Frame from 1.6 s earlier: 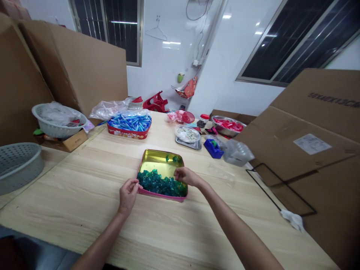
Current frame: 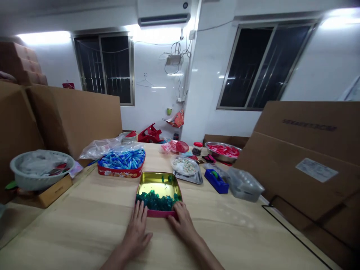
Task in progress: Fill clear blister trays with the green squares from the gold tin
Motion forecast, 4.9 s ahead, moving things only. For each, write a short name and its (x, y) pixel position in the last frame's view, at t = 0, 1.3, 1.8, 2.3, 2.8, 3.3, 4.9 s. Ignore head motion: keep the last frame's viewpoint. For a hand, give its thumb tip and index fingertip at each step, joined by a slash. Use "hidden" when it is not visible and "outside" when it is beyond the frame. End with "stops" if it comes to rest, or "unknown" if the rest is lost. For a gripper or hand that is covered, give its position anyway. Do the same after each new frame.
gold tin with pink sides holding green squares: (158, 194) hidden (155, 168) stops
crumpled white tissue: outside outside outside outside outside outside (193, 229)

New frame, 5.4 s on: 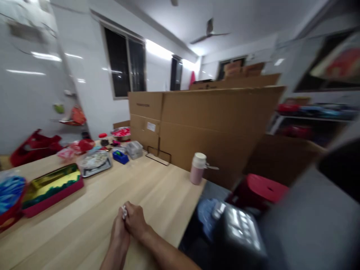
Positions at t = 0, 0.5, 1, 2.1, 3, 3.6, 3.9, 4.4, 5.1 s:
crumpled white tissue: (124, 212) (152, 172) (152, 172) (152, 172) (152, 172) hidden hidden hidden hidden
stack of clear blister trays: (239, 224) (239, 224) (238, 225) (213, 211) hidden hidden hidden hidden hidden
left hand: (125, 209)/(132, 207) (130, 250)/(135, 249) outside outside unknown
right hand: (125, 209)/(123, 212) (204, 208)/(218, 199) (224, 226)/(255, 228) (213, 225)/(222, 200) unknown

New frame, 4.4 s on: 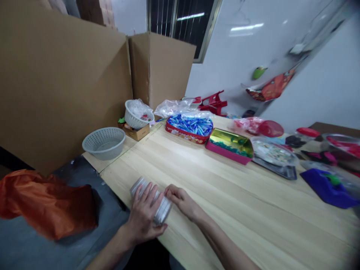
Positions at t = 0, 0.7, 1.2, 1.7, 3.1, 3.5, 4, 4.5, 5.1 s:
stack of clear blister trays: (151, 200) (141, 180) (137, 177) (132, 175) (120, 179) (122, 178) (128, 182) (124, 185) (124, 185)
clear blister tray: hidden (165, 157) (168, 145) stops
clear blister tray: hidden hidden hidden hidden (140, 170) (152, 155) (157, 154) (156, 157) (156, 157)
left hand: (163, 223)/(164, 194) (150, 191)/(152, 177) (145, 191)/(146, 173) (141, 196)/(142, 173) (131, 195)/(131, 174) (130, 187)/(133, 176) (136, 194)/(138, 177) (136, 206)/(136, 181) (135, 203)/(136, 180)
right hand: (164, 193)/(166, 198) (173, 148)/(175, 149) (152, 170)/(152, 173) (144, 173)/(148, 177) (148, 160)/(151, 165) (152, 156)/(157, 148) (162, 155)/(164, 149) (134, 183)/(137, 188) (139, 177)/(144, 181)

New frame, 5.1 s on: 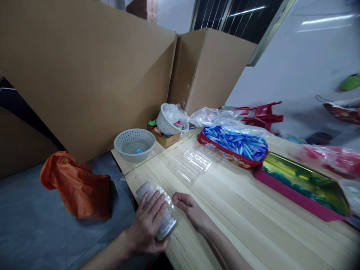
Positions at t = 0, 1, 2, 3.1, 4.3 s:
stack of clear blister trays: (156, 209) (147, 217) (131, 235) (127, 241) (239, 245)
clear blister tray: (162, 202) (171, 184) stops
clear blister tray: hidden hidden hidden (150, 204) (175, 217)
left hand: (164, 233)/(168, 204) (152, 206)/(143, 194) (136, 225)/(127, 207) (124, 228)/(123, 217) (249, 235)/(221, 212)
right hand: (172, 200)/(176, 206) (156, 216)/(158, 223) (138, 230)/(140, 239) (155, 215)/(156, 205) (268, 236)/(268, 243)

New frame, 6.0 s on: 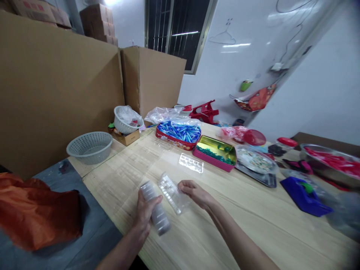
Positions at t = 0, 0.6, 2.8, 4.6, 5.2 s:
stack of clear blister trays: (155, 208) (152, 209) (146, 210) (132, 239) (120, 246)
clear blister tray: (173, 193) hidden (166, 163) (158, 184) (158, 184)
left hand: (160, 195)/(151, 190) (162, 200)/(153, 191) (148, 194)/(144, 190) (137, 224)/(129, 205) (124, 228)/(120, 216)
right hand: (179, 187)/(182, 191) (159, 205)/(159, 211) (165, 171)/(166, 169) (139, 232)/(144, 238) (125, 244)/(132, 248)

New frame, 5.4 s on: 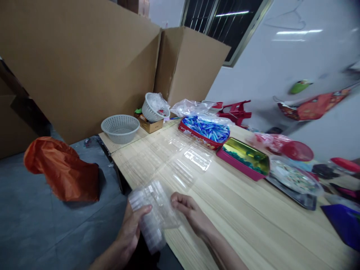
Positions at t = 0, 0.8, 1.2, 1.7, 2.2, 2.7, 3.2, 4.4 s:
stack of clear blister trays: (147, 221) (156, 213) (152, 219) (148, 237) (145, 252) (141, 247) (163, 222) (234, 216)
clear blister tray: (163, 204) (169, 184) stops
clear blister tray: hidden hidden hidden hidden (174, 220) (161, 209) hidden (182, 209)
left hand: (151, 205)/(143, 194) (158, 199)/(152, 193) (155, 206)/(141, 188) (155, 224)/(138, 197) (145, 233)/(142, 225) (141, 227)/(136, 217) (173, 208)/(154, 184) (243, 213)/(229, 197)
right hand: (171, 202)/(174, 207) (178, 190)/(182, 176) (159, 226)/(158, 226) (157, 238)/(157, 249) (183, 211)/(187, 220) (166, 232)/(167, 208) (180, 232)/(174, 227) (266, 212)/(263, 217)

